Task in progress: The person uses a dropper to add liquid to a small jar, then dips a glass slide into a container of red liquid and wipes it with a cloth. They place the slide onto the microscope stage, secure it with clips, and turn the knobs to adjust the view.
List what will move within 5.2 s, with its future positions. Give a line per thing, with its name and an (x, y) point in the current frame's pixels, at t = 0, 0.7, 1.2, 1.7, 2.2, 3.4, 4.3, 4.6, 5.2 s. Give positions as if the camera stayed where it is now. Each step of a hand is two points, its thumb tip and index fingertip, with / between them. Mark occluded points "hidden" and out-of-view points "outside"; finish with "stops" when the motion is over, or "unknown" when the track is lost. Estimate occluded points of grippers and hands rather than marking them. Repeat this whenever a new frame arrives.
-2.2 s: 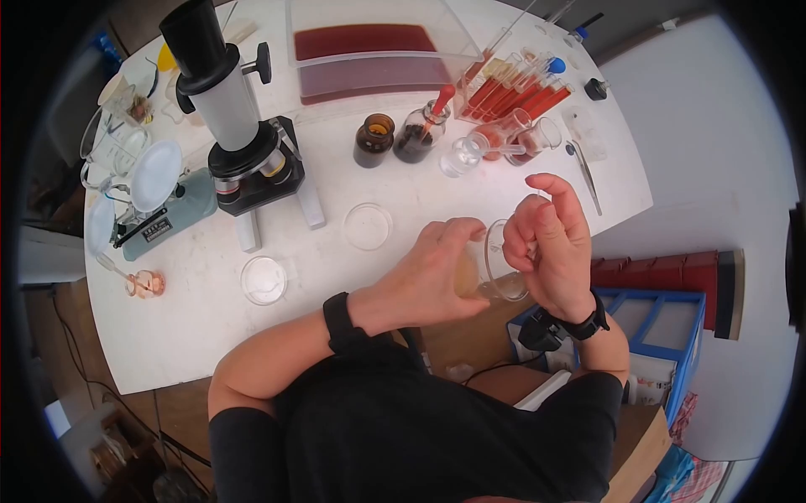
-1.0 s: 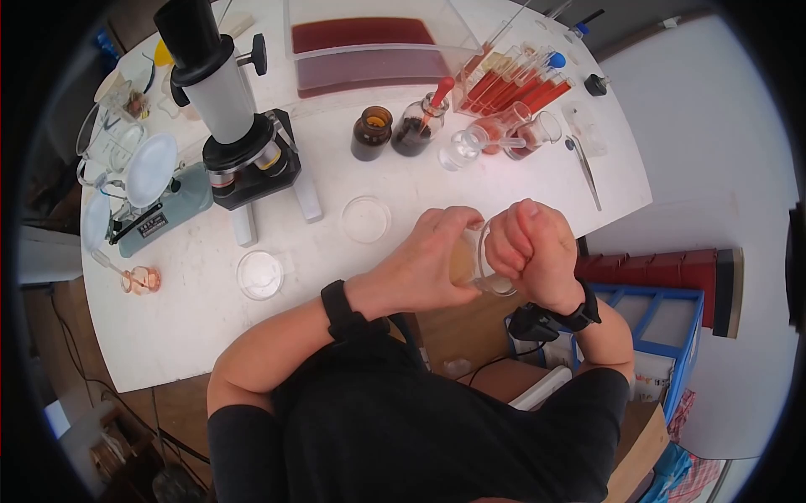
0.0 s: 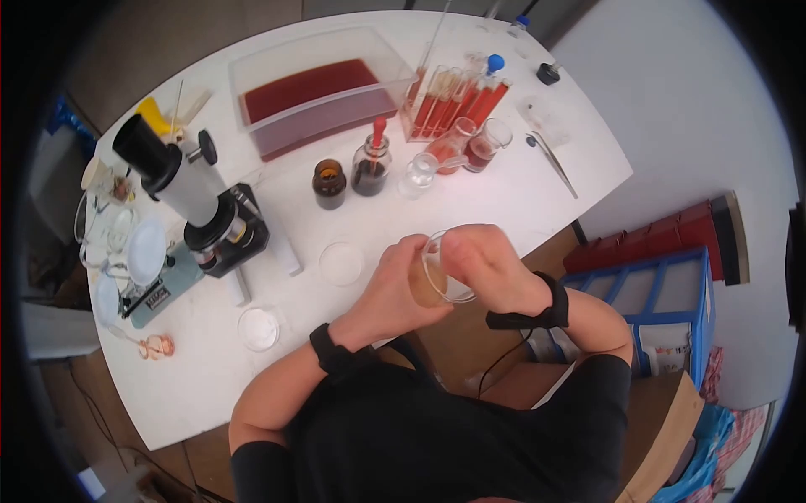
clear plastic beaker with yellowish liquid: (437, 272) (476, 245) (533, 128) (508, 135) stops
pink cloth: hidden hidden hidden hidden hidden hidden (608, 201) (555, 305) (503, 320)
left hand: (448, 306)/(428, 241) (484, 288)/(465, 221) (411, 350)/(423, 319) (319, 368)/(324, 342) (316, 374)/(318, 351) (293, 366)/(295, 339) (319, 368)/(326, 342) (376, 376)/(392, 358) (384, 390)/(396, 374)
right hand: (445, 236)/(459, 267) (502, 259)/(511, 258) (545, 122)/(547, 124) (511, 123)/(517, 122) (541, 78)/(537, 73) (547, 78)/(539, 84) (626, 195)/(606, 182) (557, 295)/(548, 292) (520, 307)/(504, 300)

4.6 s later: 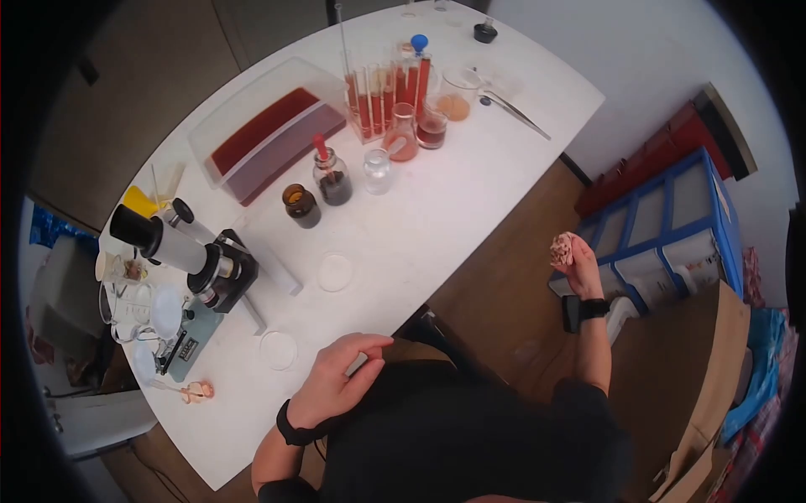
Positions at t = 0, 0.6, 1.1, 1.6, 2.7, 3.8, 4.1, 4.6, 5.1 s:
pink cloth: (562, 250) (510, 280) (415, 341) (334, 337) (366, 327) (395, 337) (384, 323) (382, 324) (379, 353)
left hand: (378, 361)/(386, 340) (392, 374)/(400, 356) (387, 313)/(403, 283) (299, 325)/(327, 285) (308, 384)/(293, 338) (307, 357)/(280, 313) (303, 369)/(285, 332) (312, 373)/(303, 353) (308, 392)/(301, 381)
right hand: (561, 240)/(551, 239) (522, 261)/(504, 260) (388, 325)/(374, 317) (351, 330)/(336, 276) (432, 258)/(393, 253) (485, 280)/(452, 245) (485, 268)/(474, 251) (474, 290)/(468, 269) (470, 305)/(454, 298)

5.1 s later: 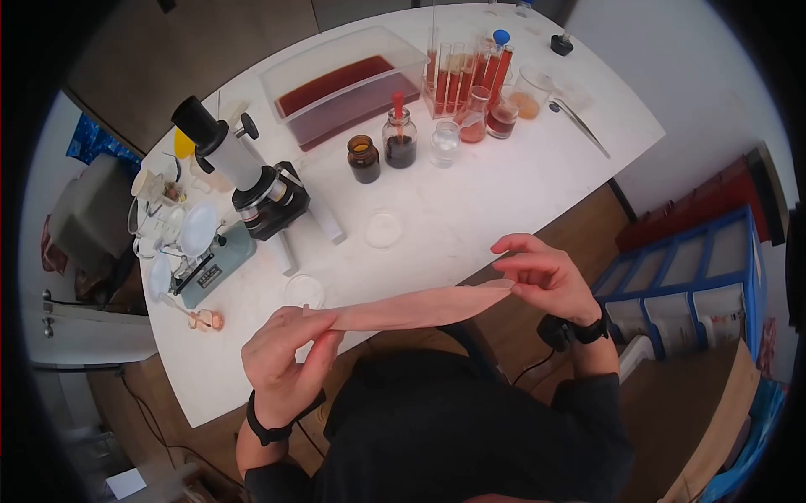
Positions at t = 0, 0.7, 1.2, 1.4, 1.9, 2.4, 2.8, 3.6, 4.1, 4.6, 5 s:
pink cloth: (418, 308) (404, 283) (370, 289) (361, 313) (378, 296) (345, 300) (377, 330) (460, 310) (427, 301) (413, 306) (418, 323)
left hand: (332, 332)/(330, 315) (305, 313)/(301, 300) (274, 336)/(267, 334) (267, 356)/(262, 347) (278, 292)/(288, 283) (363, 309)/(347, 288) (362, 330)/(363, 321) (406, 322)/(408, 311) (371, 293)/(377, 286) (388, 324)/(381, 266) (375, 327)/(390, 303)
right hand: (515, 286)/(502, 273) (518, 247)/(511, 242) (452, 233)/(441, 213) (436, 250)/(427, 222) (462, 232)/(456, 224) (389, 297)/(356, 285) (396, 348)/(369, 288) (479, 282)/(471, 275) (468, 251)/(446, 242) (449, 313)/(426, 283) (435, 349)/(419, 319)

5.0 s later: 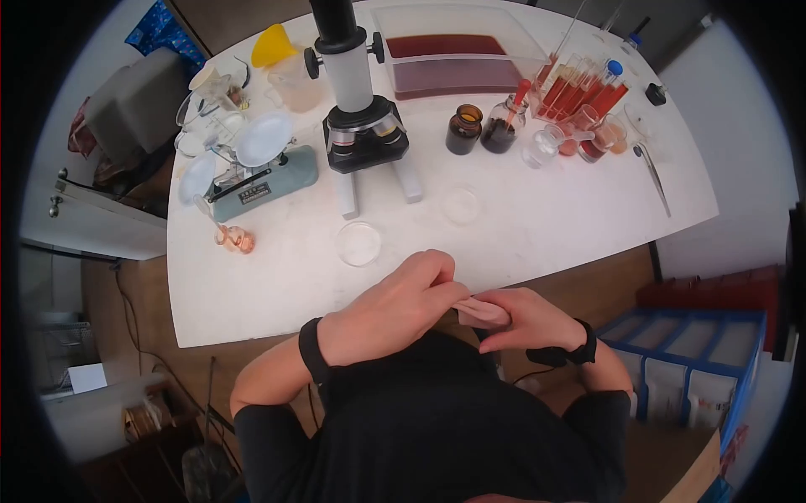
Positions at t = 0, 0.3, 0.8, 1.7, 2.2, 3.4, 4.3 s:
clear plastic beaker with yellowish liquid: (622, 131) (622, 131) (622, 131) (622, 131) (622, 131) (588, 209) (569, 218)
pink cloth: (480, 312) (461, 316) (465, 295) (463, 277) (488, 315) (595, 241) (611, 222)
left hand: (439, 303)/(469, 284) (431, 308)/(457, 291) (422, 276)/(445, 257) (444, 303)/(468, 298) (467, 329)/(472, 312) (467, 312)/(491, 287) (512, 303)/(564, 282)
right hand: (482, 342)/(474, 307) (460, 338)/(442, 314) (476, 305)/(455, 311) (476, 291)/(476, 278) (520, 304)/(528, 295) (608, 238)/(616, 230) (605, 247)/(590, 271)

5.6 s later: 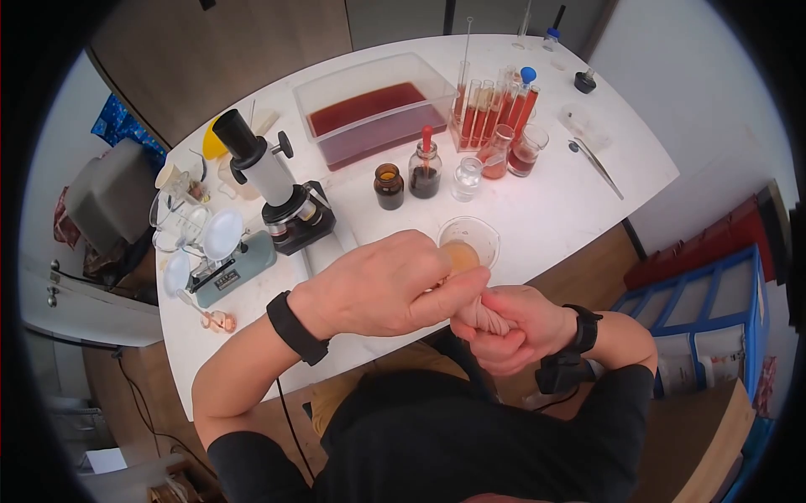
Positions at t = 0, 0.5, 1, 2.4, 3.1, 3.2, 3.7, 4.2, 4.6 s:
pink cloth: (480, 316) (512, 313) (489, 234) (466, 215) (459, 225) (454, 211) (487, 199) (496, 253) (493, 213)
left hand: (440, 301)/(460, 284) (461, 300)/(465, 285) (477, 251)/(450, 230) (456, 199)/(448, 221) (445, 203)/(462, 238) (440, 183)/(463, 222) (438, 199)/(478, 160) (468, 236)/(453, 226) (481, 215)/(466, 221)
right hand: (475, 281)/(470, 338) (501, 294)/(491, 330) (494, 247)/(477, 267) (463, 228)/(469, 212) (453, 216)/(468, 205) (453, 211)/(464, 199) (476, 188)/(477, 228) (472, 279)/(506, 284) (489, 211)/(510, 216)

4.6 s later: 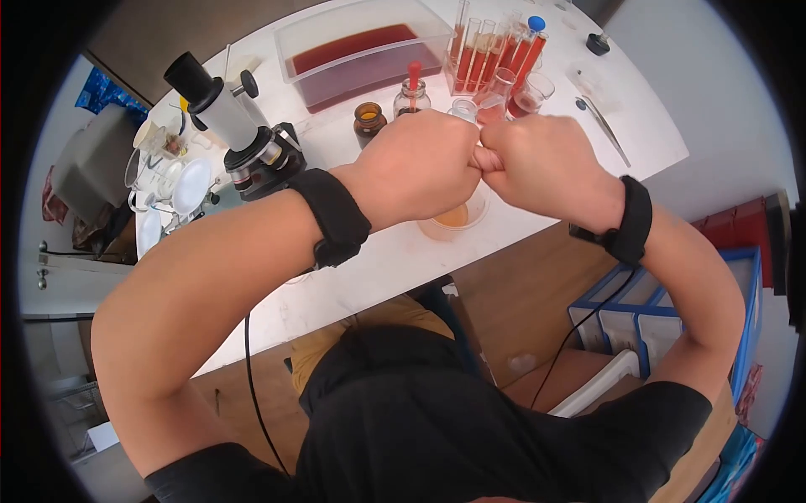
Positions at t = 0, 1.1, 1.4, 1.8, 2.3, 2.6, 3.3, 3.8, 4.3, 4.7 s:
pink cloth: (485, 158) (460, 134) (492, 139) (498, 150) (453, 90) (577, 177) (465, 226) (422, 263) (391, 292) (380, 207)
left hand: (470, 160)/(452, 165) (478, 177)/(466, 156) (502, 152)/(512, 154) (473, 149)/(482, 135) (515, 81)/(560, 151) (430, 93)/(482, 115) (399, 215)/(429, 151) (373, 247)/(405, 154) (354, 205)/(429, 204) (309, 160)/(401, 181)
right hand: (480, 155)/(505, 163) (466, 97)/(480, 97) (487, 101)/(505, 97) (514, 164)/(530, 149) (524, 140)/(510, 137) (591, 170)/(591, 158) (531, 249)/(536, 221) (460, 269)/(445, 183) (385, 240)/(351, 242) (357, 351)/(322, 291)

